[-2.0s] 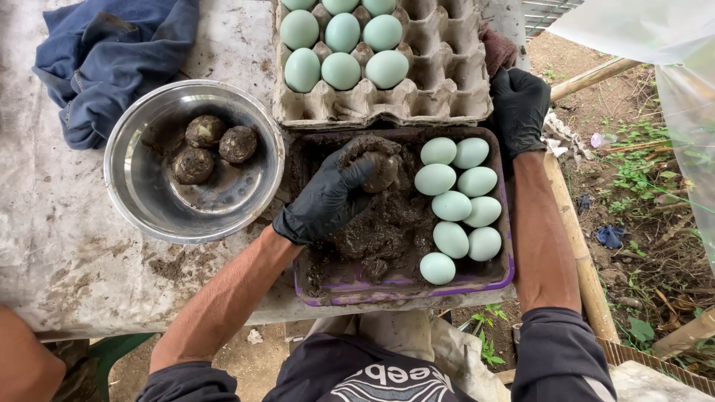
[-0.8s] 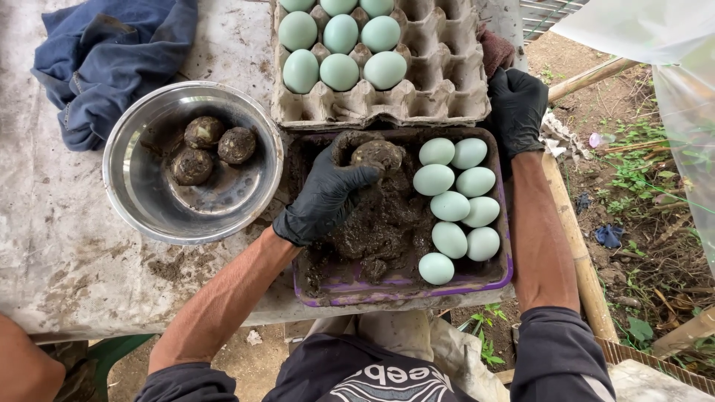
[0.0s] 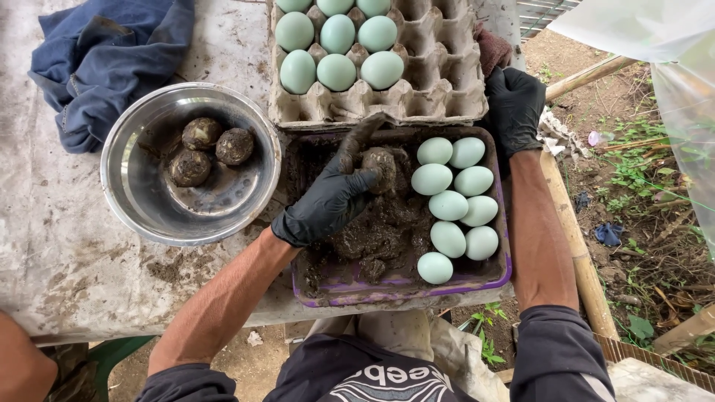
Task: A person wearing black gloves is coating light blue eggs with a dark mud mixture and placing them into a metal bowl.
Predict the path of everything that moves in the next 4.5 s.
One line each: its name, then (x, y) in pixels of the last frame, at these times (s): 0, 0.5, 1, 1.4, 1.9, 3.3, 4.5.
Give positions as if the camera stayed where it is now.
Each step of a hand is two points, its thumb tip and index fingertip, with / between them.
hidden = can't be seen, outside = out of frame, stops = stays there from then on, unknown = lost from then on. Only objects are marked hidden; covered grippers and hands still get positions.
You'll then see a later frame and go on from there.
mud-coated egg: (379, 170) (383, 160) (377, 165) (388, 178) (380, 188) (371, 156) (385, 178)
left hand: (382, 172)/(382, 117) (391, 188)/(386, 135) (361, 145)/(380, 128) (379, 188)/(385, 156) (394, 202)/(397, 174) (371, 160)/(385, 140) (401, 208)/(406, 160)

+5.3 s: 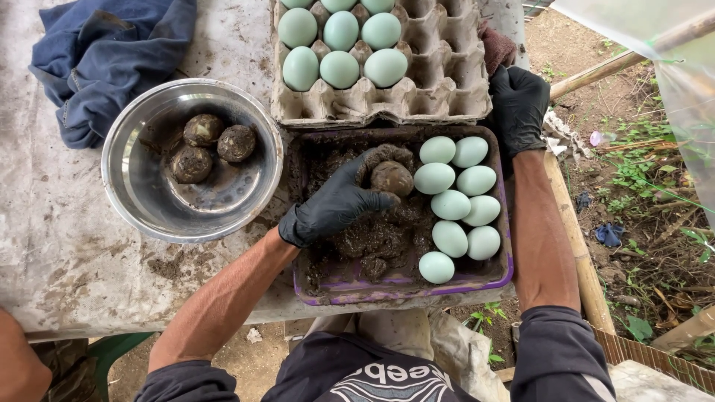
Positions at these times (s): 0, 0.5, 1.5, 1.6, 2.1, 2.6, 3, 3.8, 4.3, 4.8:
mud-coated egg: (392, 180) (372, 179) (372, 177) (376, 170) (372, 170) (382, 166) (363, 167) (361, 161) (369, 158) (379, 154)
left hand: (402, 203)/(409, 157) (391, 186)/(393, 166) (373, 155)/(387, 169) (372, 154)/(396, 157) (396, 183)/(385, 161) (391, 176)/(399, 131) (371, 159)/(386, 173) (379, 168)/(371, 145) (342, 135)/(379, 167) (380, 173)/(377, 133)

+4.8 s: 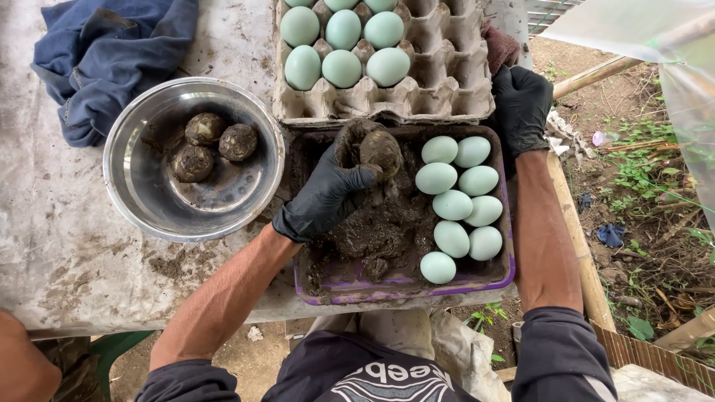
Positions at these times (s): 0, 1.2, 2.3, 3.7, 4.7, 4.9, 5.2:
mud-coated egg: (380, 153) (369, 154) (373, 151) (357, 159) (372, 154) (381, 164) (375, 167)
left hand: (381, 172)/(378, 131) (361, 136)/(366, 168) (385, 159)/(380, 158) (345, 121)/(375, 134) (369, 152)/(375, 101) (391, 186)/(385, 138) (398, 186)/(399, 144)

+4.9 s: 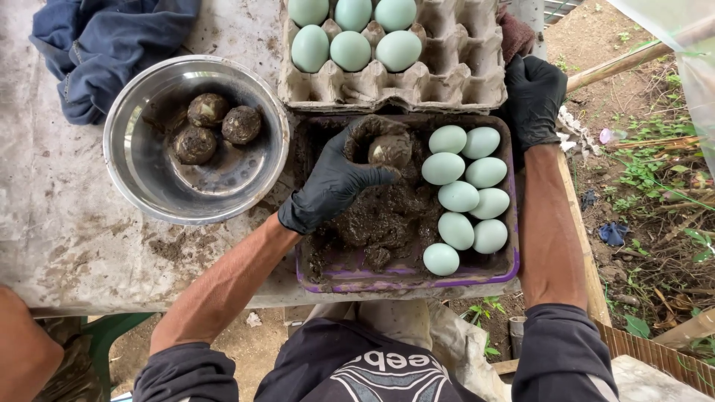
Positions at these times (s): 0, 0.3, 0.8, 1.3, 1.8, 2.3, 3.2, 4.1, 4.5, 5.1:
mud-coated egg: (390, 152) (384, 154) (389, 150) (386, 142) (376, 143) (397, 152) (386, 148) (397, 164) (399, 173) (396, 167)
left hand: (400, 174)/(395, 125) (407, 175)/(410, 131) (399, 171)/(399, 113) (382, 148)/(390, 111) (388, 144)/(386, 124) (408, 187)/(396, 103) (407, 172)/(379, 129) (410, 187)/(404, 143) (418, 185)/(396, 152) (398, 156)/(414, 143)

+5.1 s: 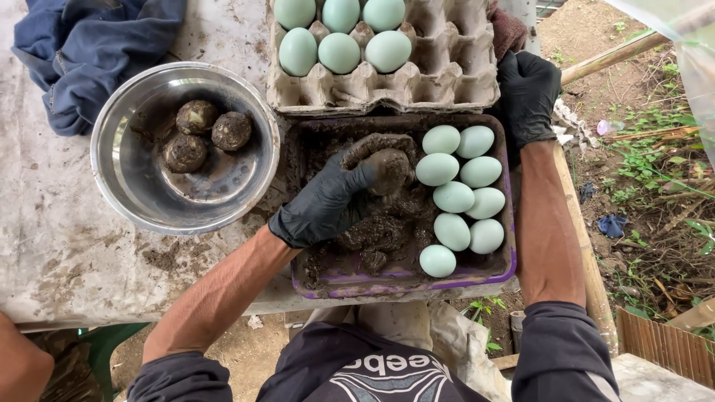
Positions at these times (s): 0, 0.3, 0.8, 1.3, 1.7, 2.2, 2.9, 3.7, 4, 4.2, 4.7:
mud-coated egg: (387, 171) (388, 175) (296, 141) (145, 126) (156, 123) stops
light blue egg: (437, 169) (437, 169) (437, 169) (437, 169) (437, 169) (437, 169) (437, 167) (362, 191) (364, 205) (369, 220) (354, 195)
left hand: (389, 159)/(405, 145) (394, 186)/(411, 150) (313, 150)/(296, 100) (169, 129)/(147, 100) (179, 135)/(147, 78) (350, 165)/(383, 141) (437, 174)/(457, 156) (345, 188)/(360, 155) (353, 207)/(366, 175) (376, 241)/(382, 192) (352, 205)/(364, 172)

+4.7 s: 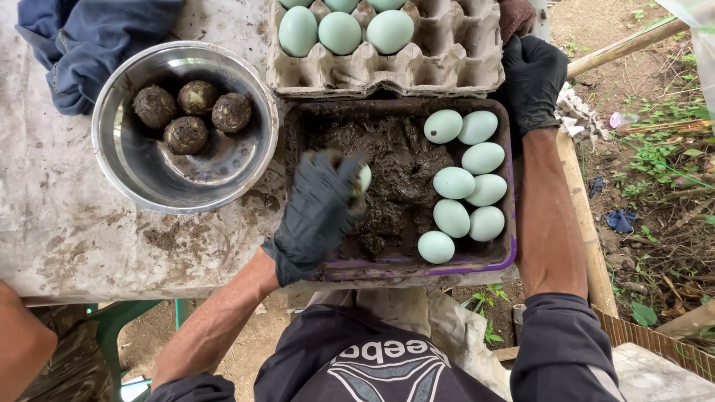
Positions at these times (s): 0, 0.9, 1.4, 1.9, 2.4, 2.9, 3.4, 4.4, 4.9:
light blue egg: (353, 179) (379, 155) (379, 144) (361, 143) (370, 144) (369, 149) (376, 147) (362, 133) (363, 130)
left hand: (351, 189)/(363, 155) (401, 182)/(394, 143) (394, 168)/(394, 124) (378, 142)/(372, 131) (372, 131)/(381, 144) (396, 163)/(394, 139) (393, 174)/(397, 127) (361, 115)/(357, 146) (386, 161)/(381, 103)

